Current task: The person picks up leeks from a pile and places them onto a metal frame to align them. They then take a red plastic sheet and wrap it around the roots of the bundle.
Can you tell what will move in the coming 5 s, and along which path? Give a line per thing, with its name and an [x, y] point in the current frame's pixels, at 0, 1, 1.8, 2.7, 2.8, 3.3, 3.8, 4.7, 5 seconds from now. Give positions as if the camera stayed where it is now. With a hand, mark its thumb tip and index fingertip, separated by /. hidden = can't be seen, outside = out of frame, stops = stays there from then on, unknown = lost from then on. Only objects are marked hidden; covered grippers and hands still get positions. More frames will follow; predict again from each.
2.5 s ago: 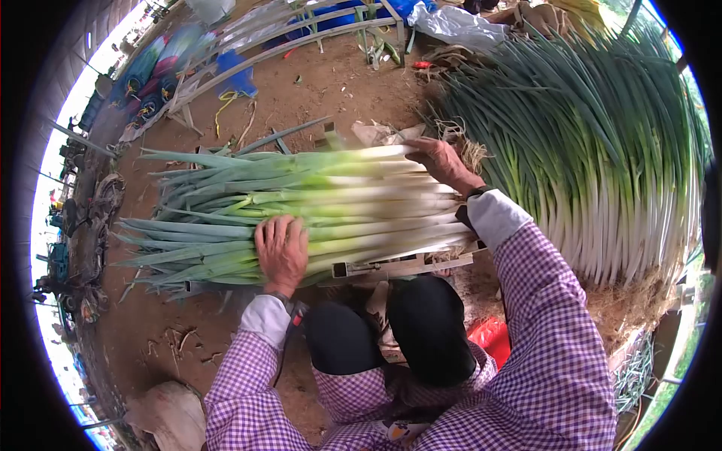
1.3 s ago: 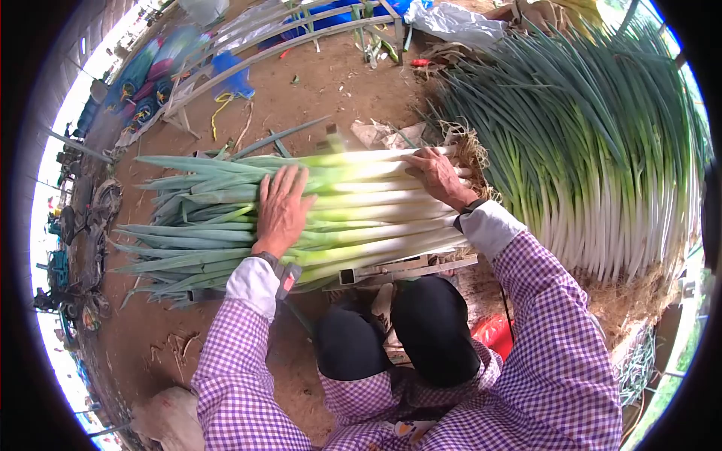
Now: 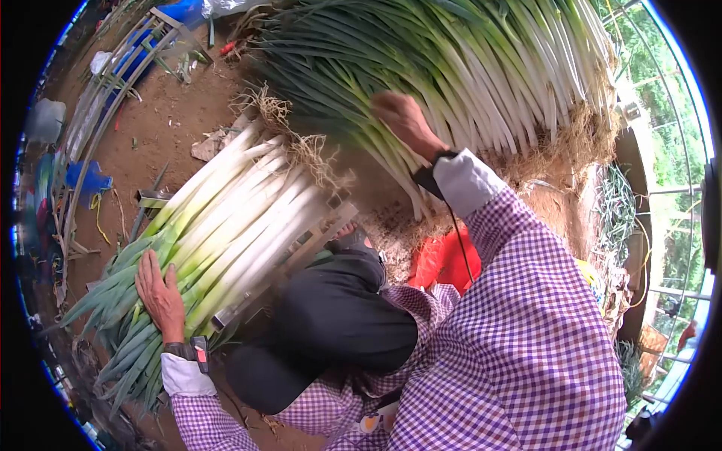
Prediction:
leek with long white stalk: hidden [349, 158] [398, 129] [138, 242] [140, 241] [143, 239] [135, 246] [139, 270] [147, 271]
right hand: [374, 110]/[373, 104] [375, 233]/[380, 220] [539, 280]/[527, 227] [178, 194]/[163, 189] [180, 196]/[164, 190] [185, 193]/[169, 186] [168, 213]/[152, 209] [177, 239]/[165, 229] [192, 241]/[173, 228]

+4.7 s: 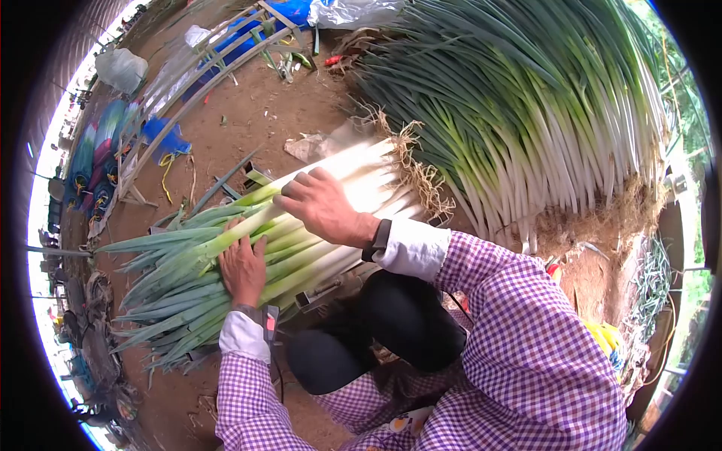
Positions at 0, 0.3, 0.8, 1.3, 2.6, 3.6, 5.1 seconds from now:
leek with long white stalk: [243, 229] [263, 230] [313, 245] [282, 282] [259, 344] [174, 443] hidden
left hand: [260, 240]/[241, 223] [261, 239]/[241, 223] [256, 240]/[239, 221] [288, 292]/[252, 253] [377, 359]/[364, 344] [192, 434]/[185, 420] [257, 314]/[244, 301]
right hand: [294, 213]/[284, 201] [319, 218]/[305, 201] [377, 228]/[364, 216] [431, 259]/[427, 243] [409, 319]/[401, 306] [406, 413]/[401, 416] [465, 263]/[460, 258]

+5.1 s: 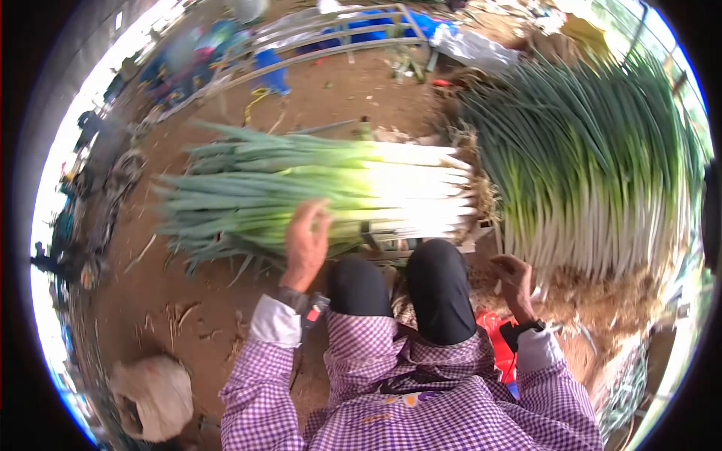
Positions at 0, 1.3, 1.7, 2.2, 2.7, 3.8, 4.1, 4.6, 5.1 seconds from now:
slender leek: hidden [497, 212] [488, 210] [492, 197] [523, 193] [323, 138] [334, 134] [349, 133] [343, 129]
left hand: [327, 217]/[324, 201] [310, 170]/[312, 150] [310, 170]/[312, 149] [311, 171]/[312, 150] [314, 170]/[312, 150] [320, 164]/[313, 150] [322, 165]/[316, 149] [309, 154]/[303, 130] [311, 157]/[301, 138]
right hand: [495, 267]/[493, 261] [489, 261]/[491, 259] [482, 255]/[485, 254] [490, 232]/[493, 230] [532, 259]/[523, 252] [388, 144]/[382, 135] [388, 145]/[384, 134] [398, 145]/[392, 137] [401, 144]/[396, 136]

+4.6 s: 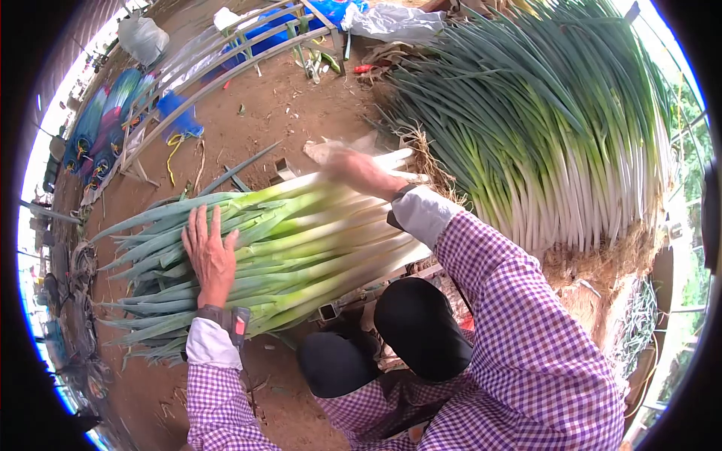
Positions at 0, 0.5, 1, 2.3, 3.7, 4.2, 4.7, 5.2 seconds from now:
slender leek: [265, 195] [255, 198] [235, 204] [386, 208] [386, 208] hidden hidden hidden
leek with loose white skin: hidden hidden hidden hidden [557, 156] [536, 215] [513, 260] [522, 238]
left hand: [231, 233]/[213, 207] [235, 233]/[216, 213] [201, 210]/[186, 191] [273, 260]/[258, 232] [274, 259]/[258, 233] [410, 234]/[395, 207] [526, 250]/[522, 249] [465, 105]/[467, 97]
right hand: [331, 179]/[321, 170] [334, 177]/[325, 168] [331, 178]/[325, 170] [480, 246]/[482, 228] [561, 221]/[566, 216] [541, 308]/[537, 303] [540, 390]/[548, 374] [556, 348]/[560, 336]

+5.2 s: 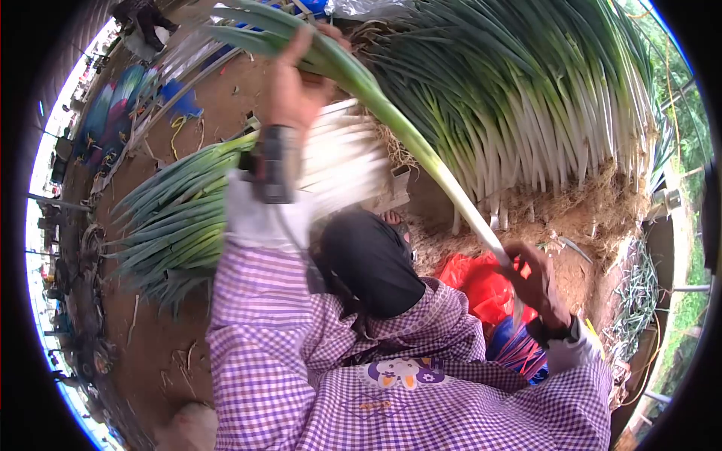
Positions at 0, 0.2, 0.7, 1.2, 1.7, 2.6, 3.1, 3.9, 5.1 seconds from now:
leek with loose white skin: [389, 115] [277, 119] [244, 229] [227, 241] [226, 239] [250, 221] [259, 217] [261, 202] [261, 202]
left hand: [299, 29]/[322, 28] [143, 92]/[148, 83] [173, 254]/[173, 253] [171, 260]/[179, 258] [164, 254]/[180, 254] [238, 229]/[232, 216] [243, 233]/[236, 227] [236, 208]/[217, 183] [234, 201]/[212, 178]
right hand: [499, 268]/[503, 255] [448, 188]/[445, 177] [349, 183]/[341, 181] [352, 188]/[342, 182] [351, 189]/[342, 180] [350, 189]/[345, 181] [353, 185]/[342, 183] [333, 174]/[339, 145] [334, 140]/[351, 115]

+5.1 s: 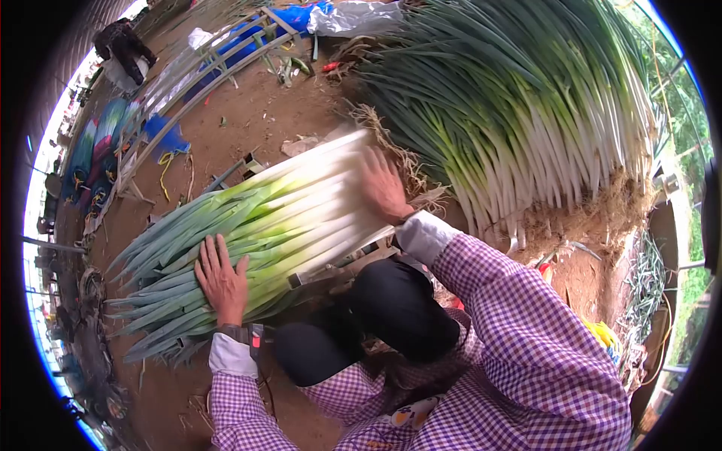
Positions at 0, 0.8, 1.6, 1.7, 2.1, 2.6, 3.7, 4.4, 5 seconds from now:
pair of leeks: hidden [625, 108] [625, 108] [626, 99] [618, 90] [632, 93] [558, 267] [528, 260] [517, 262]
left hand: [243, 258]/[216, 236] [234, 255]/[211, 236] [512, 249]/[510, 244] [508, 248]/[506, 243] [520, 253]/[516, 246] [521, 253]/[517, 248] [528, 265]/[526, 252] [499, 239]/[505, 238] [491, 238]/[493, 241]
right hand: [348, 181]/[363, 151] [491, 236]/[493, 214] [619, 155]/[627, 147] [616, 151]/[625, 146] [611, 147]/[617, 150] [618, 136]/[622, 141] [516, 371]/[508, 353] [540, 323]/[526, 330] [524, 324]/[511, 324]

